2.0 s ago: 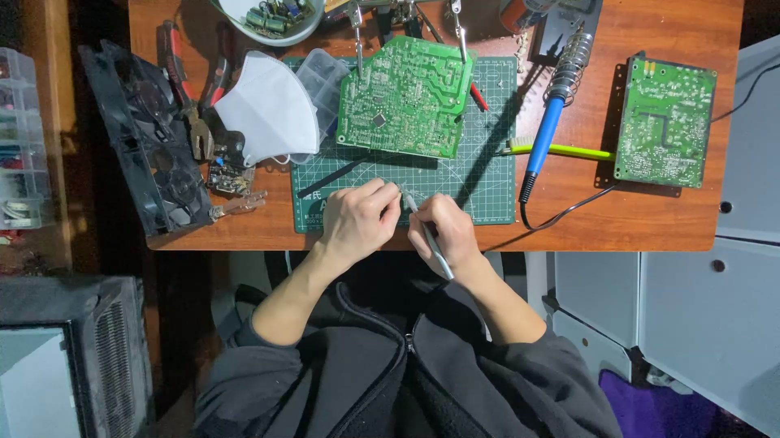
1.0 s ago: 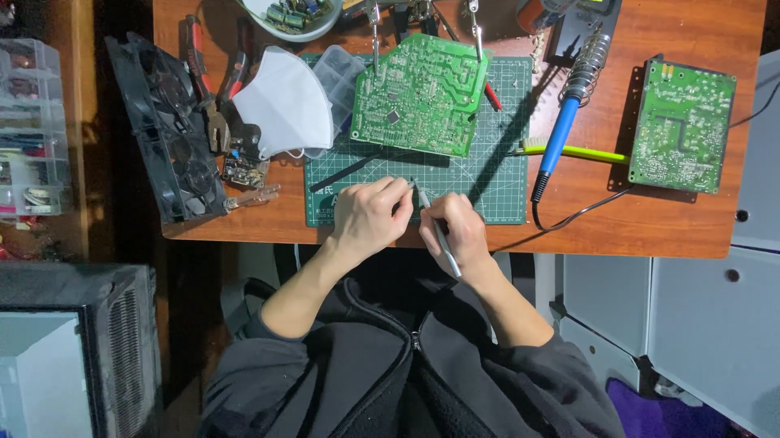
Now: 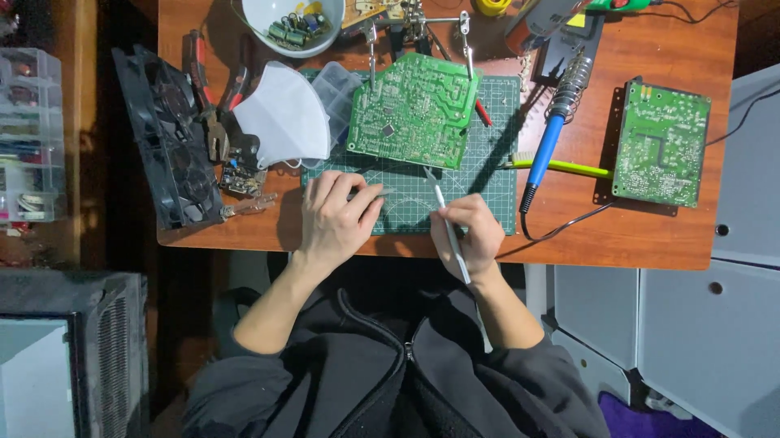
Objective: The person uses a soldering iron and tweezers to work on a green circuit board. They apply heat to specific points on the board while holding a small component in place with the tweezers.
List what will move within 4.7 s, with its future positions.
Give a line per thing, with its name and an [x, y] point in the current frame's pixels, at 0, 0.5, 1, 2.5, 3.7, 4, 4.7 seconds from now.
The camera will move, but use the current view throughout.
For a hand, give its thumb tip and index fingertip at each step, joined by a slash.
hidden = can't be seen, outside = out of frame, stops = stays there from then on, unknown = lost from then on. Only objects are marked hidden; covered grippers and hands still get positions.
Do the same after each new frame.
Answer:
black curved tweezers: hidden hidden hidden [385, 173] [375, 178] [374, 178] [378, 193]
left hand: [379, 194]/[380, 190] [364, 180]/[366, 167] [366, 177]/[375, 168] [383, 183]/[391, 158] [381, 177]/[391, 178] [380, 176]/[389, 169] [405, 196]/[406, 164]
right hand: [436, 210]/[436, 214] [442, 198]/[445, 198] [443, 200]/[442, 201] [436, 196]/[442, 190] [429, 210]/[422, 213] [430, 205]/[426, 209] [431, 202]/[427, 208]

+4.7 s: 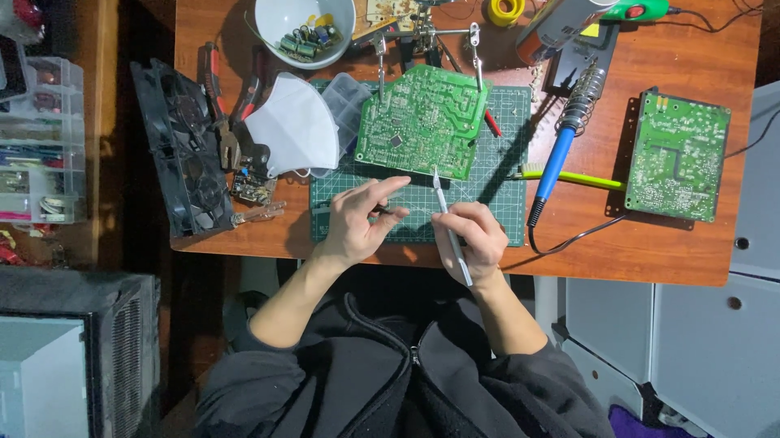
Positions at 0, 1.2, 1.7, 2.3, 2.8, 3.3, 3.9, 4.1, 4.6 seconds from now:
black curved tweezers: [381, 209] [389, 215] [391, 213] [365, 198] [370, 200] [360, 221] [369, 187] [375, 182] [387, 195]
left hand: [411, 208]/[412, 176] [416, 214]/[412, 195] [406, 198]/[406, 205] [392, 186]/[372, 175] [387, 189]/[381, 173] [371, 233]/[371, 218] [383, 201]/[374, 186] [370, 189]/[379, 181] [387, 201]/[394, 191]

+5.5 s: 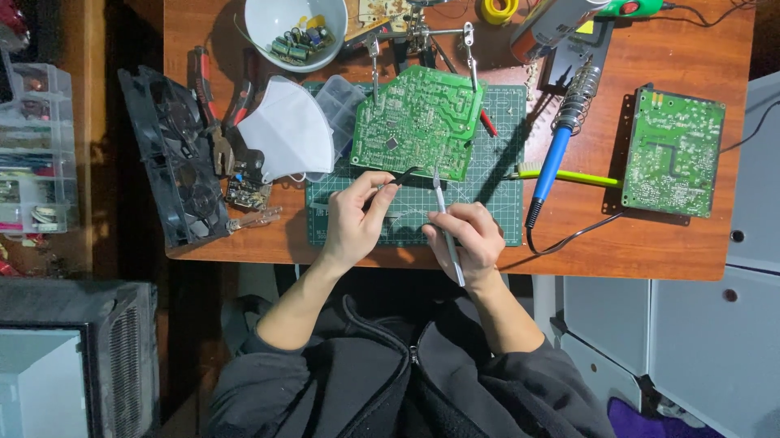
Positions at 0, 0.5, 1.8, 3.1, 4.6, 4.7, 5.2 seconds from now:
silver craft knife: [447, 229] [447, 230] [446, 230] [445, 230] [491, 211] stops
black curved tweezers: [391, 183] [391, 184] [390, 185] [389, 185] [374, 182] [376, 183] [397, 185]
left hand: [390, 184]/[398, 187] [390, 186]/[399, 189] [388, 185]/[399, 190] [390, 186]/[397, 191] [373, 186]/[382, 192] [374, 186]/[384, 192] [396, 187]/[404, 194]
right hand: [427, 223]/[427, 217] [426, 222]/[426, 218] [425, 222]/[424, 220] [426, 220]/[424, 220] [502, 216]/[515, 193] [498, 214]/[530, 192] [517, 161]/[575, 123]

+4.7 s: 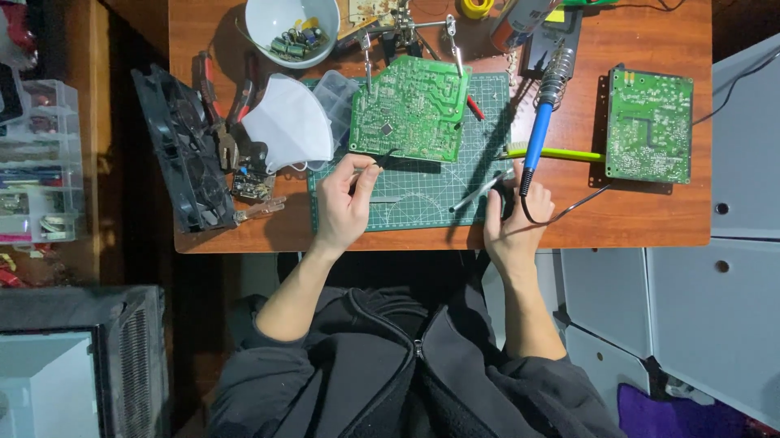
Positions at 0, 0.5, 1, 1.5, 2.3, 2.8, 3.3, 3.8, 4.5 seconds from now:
black curved tweezers: [372, 164] [392, 164] [401, 164] [374, 145] [374, 151] [373, 147] [387, 132] [386, 122] [381, 122]
blue soldering iron: [539, 129] [530, 127] [522, 128] [532, 137] [526, 183] [515, 206] [494, 120] [491, 126] [514, 138]
left hand: [371, 166]/[380, 173] [390, 165]/[399, 172] [399, 167]/[405, 169] [371, 150]/[382, 154] [374, 151]/[383, 157] [371, 144]/[380, 148] [384, 135]/[391, 140] [385, 122]/[385, 125] [379, 122]/[380, 124]
right hand: [488, 191]/[516, 167] [501, 138]/[551, 96] [518, 119]/[522, 91] [518, 139]/[522, 123] [517, 188]/[513, 179] [497, 224]/[495, 215] [495, 131]/[479, 93] [504, 137]/[477, 127] [534, 156]/[507, 113]

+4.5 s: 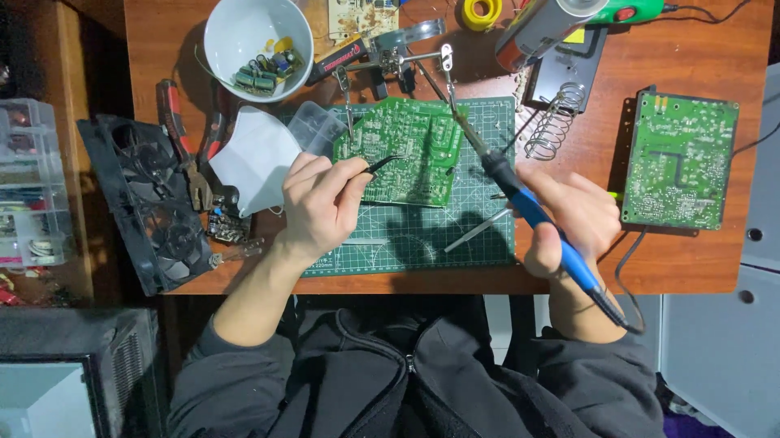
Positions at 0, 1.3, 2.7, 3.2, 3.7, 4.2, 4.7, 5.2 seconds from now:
black curved tweezers: [369, 169] [385, 175] [402, 172] stops
blue soldering iron: [522, 198] [512, 223] [530, 235] [527, 237] stops
left hand: [366, 172]/[368, 171] [384, 175]/[385, 176] [400, 173]/[395, 174] [398, 172]/[403, 166] [399, 174]/[408, 164] [399, 175]/[409, 164] stops
right hand: [542, 237]/[515, 171] [501, 214]/[484, 196] [509, 206]/[511, 216] [504, 213]/[509, 224] [504, 214]/[507, 222] [497, 210]/[503, 222] stops

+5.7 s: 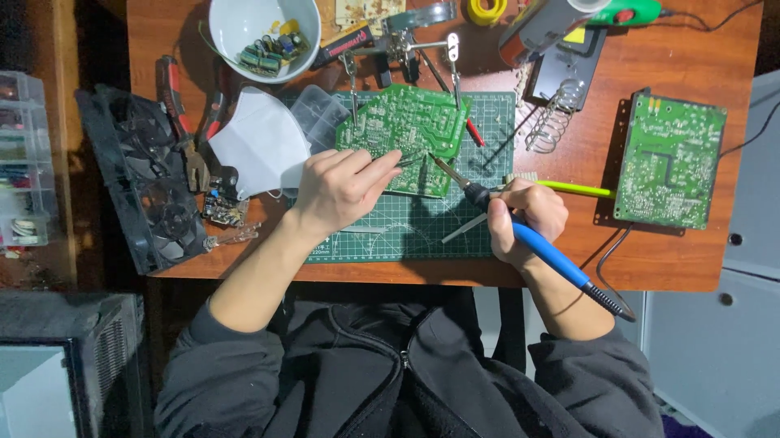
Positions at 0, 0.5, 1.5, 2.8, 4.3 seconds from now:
blue soldering iron: [514, 225] [524, 212] [509, 231] stops
right hand: [495, 202]/[497, 210] [501, 203]/[495, 191] [488, 208]/[485, 209] [489, 204]/[489, 212] [488, 202]/[485, 204]

